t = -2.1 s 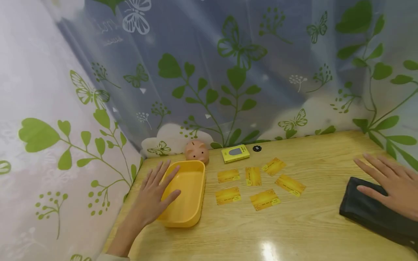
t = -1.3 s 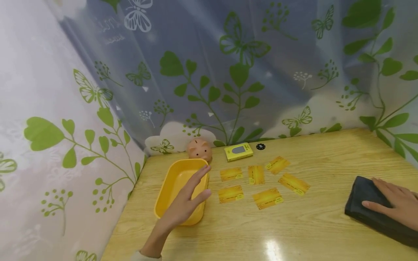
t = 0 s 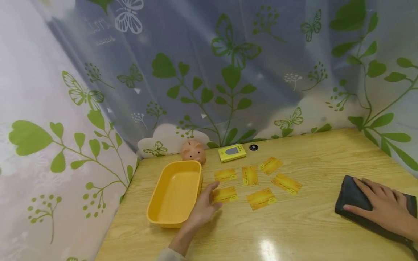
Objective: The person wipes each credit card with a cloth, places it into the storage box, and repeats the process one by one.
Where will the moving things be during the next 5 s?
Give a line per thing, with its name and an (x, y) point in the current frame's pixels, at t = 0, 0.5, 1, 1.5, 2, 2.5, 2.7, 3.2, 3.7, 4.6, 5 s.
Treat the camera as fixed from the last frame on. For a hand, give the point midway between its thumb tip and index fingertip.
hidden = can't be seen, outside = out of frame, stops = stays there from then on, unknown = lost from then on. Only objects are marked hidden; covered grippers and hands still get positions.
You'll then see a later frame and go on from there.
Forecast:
yellow credit card: (225, 195) (226, 195) (225, 195) (224, 194) (225, 195) (225, 195) (225, 195) (226, 196) (230, 190) (238, 182) (245, 180)
dark folded cloth: (374, 204) (374, 205) (374, 205) (374, 205) (374, 205) (374, 205) (374, 206) (370, 209) (367, 209) (332, 191) (310, 189)
left hand: (219, 188) (219, 191) (220, 192) (220, 195) (221, 194) (221, 195) (221, 194) (223, 192) (227, 185) (232, 180) (238, 178)
right hand: (344, 185) (344, 187) (344, 187) (343, 187) (343, 186) (343, 187) (343, 187) (338, 192) (341, 195) (311, 172) (291, 169)

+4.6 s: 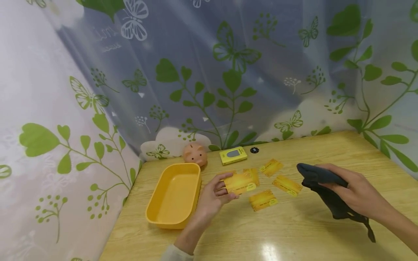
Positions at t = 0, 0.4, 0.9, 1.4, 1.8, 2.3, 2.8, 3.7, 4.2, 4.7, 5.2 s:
yellow credit card: (240, 183) (246, 180) (247, 180) (246, 175) (244, 177) (241, 180) (238, 177) (246, 172) (239, 177) stops
dark folded cloth: (331, 190) (310, 188) (280, 193) (265, 196) (262, 194) (263, 188) (262, 185) (285, 172) (263, 185) (260, 187) (263, 185)
left hand: (234, 181) (239, 179) (244, 178) (245, 178) (243, 178) (242, 175) (240, 173) (239, 171) (242, 173) stops
right hand: (311, 173) (292, 169) (267, 179) (251, 185) (249, 183) (250, 176) (249, 174) (271, 159) (252, 171) (248, 176) (253, 174)

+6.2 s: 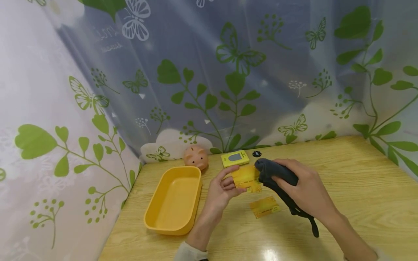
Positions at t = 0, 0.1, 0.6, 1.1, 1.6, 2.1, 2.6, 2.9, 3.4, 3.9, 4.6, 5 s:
dark folded cloth: (281, 181) (275, 185) (262, 196) (265, 193) (276, 185) (295, 174) (291, 176) (291, 176) stops
right hand: (269, 169) (263, 173) (251, 184) (253, 182) (266, 172) (283, 161) (278, 163) (279, 162) stops

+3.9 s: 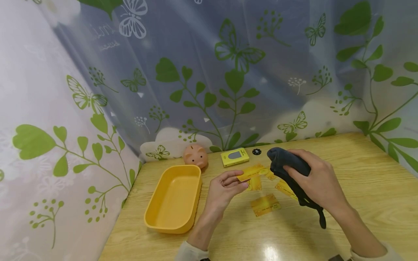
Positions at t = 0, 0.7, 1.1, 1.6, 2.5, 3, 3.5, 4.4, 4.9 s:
dark folded cloth: (293, 173) (292, 172) (293, 172) (291, 173) (273, 184) (265, 190) (267, 188) (292, 173) (277, 182)
left hand: (243, 176) (237, 173) (235, 172) (232, 168) (240, 173) (247, 176) (248, 175) (242, 174) (243, 174)
right hand: (281, 158) (281, 159) (280, 158) (279, 159) (262, 171) (254, 178) (257, 176) (281, 159) (267, 168)

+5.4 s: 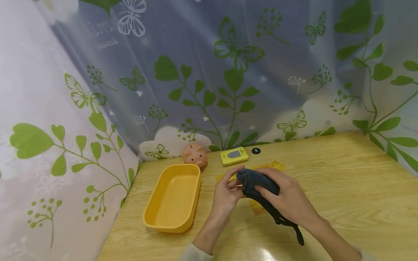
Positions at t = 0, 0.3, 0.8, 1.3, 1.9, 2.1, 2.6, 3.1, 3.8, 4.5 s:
yellow credit card: (247, 175) (246, 175) (246, 176) (253, 174) (246, 175) (246, 175) (246, 174) (246, 174) (248, 172) (225, 163)
dark folded cloth: (263, 191) (264, 189) (273, 183) (289, 174) (274, 181) (266, 187) (265, 188) (275, 181) (291, 172) (300, 172)
left hand: (245, 175) (247, 175) (244, 174) (241, 174) (243, 174) (246, 174) (247, 174) (241, 174) (235, 171) (214, 163)
right hand: (252, 178) (254, 178) (263, 170) (279, 160) (264, 167) (256, 174) (255, 175) (265, 167) (280, 157) (288, 157)

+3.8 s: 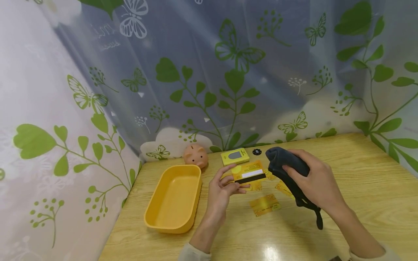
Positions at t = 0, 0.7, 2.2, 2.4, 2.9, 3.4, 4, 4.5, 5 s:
yellow credit card: (249, 173) (226, 164) (179, 183) (184, 188) (186, 189) stops
dark folded cloth: (291, 173) (300, 173) (335, 184) (335, 184) (333, 185) (333, 186) (332, 187) (334, 187) (330, 186)
left hand: (236, 172) (215, 164) (172, 177) (176, 182) (180, 183) (180, 184) (179, 184) (178, 179) (192, 168)
right hand: (280, 158) (289, 158) (322, 165) (321, 166) (319, 166) stops

